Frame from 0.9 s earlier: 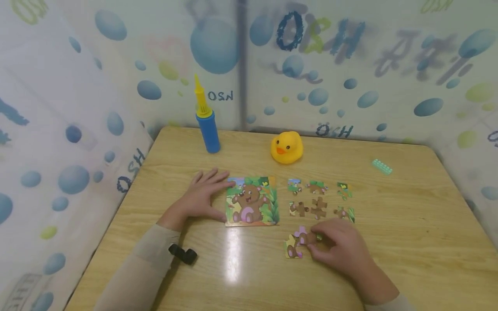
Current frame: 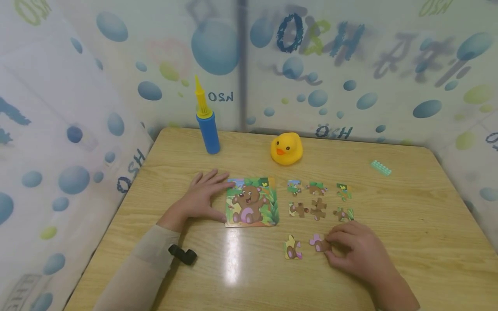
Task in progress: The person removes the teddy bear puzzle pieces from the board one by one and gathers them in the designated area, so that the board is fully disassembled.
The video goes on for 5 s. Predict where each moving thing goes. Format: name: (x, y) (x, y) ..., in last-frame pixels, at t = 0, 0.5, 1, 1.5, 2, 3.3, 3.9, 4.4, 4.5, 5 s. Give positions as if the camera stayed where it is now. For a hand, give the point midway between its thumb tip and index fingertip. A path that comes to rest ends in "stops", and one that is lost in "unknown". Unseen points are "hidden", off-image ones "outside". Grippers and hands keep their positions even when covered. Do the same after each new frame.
right hand: (323, 246) (313, 237) (299, 236) (277, 232) (267, 230) (261, 207) stops

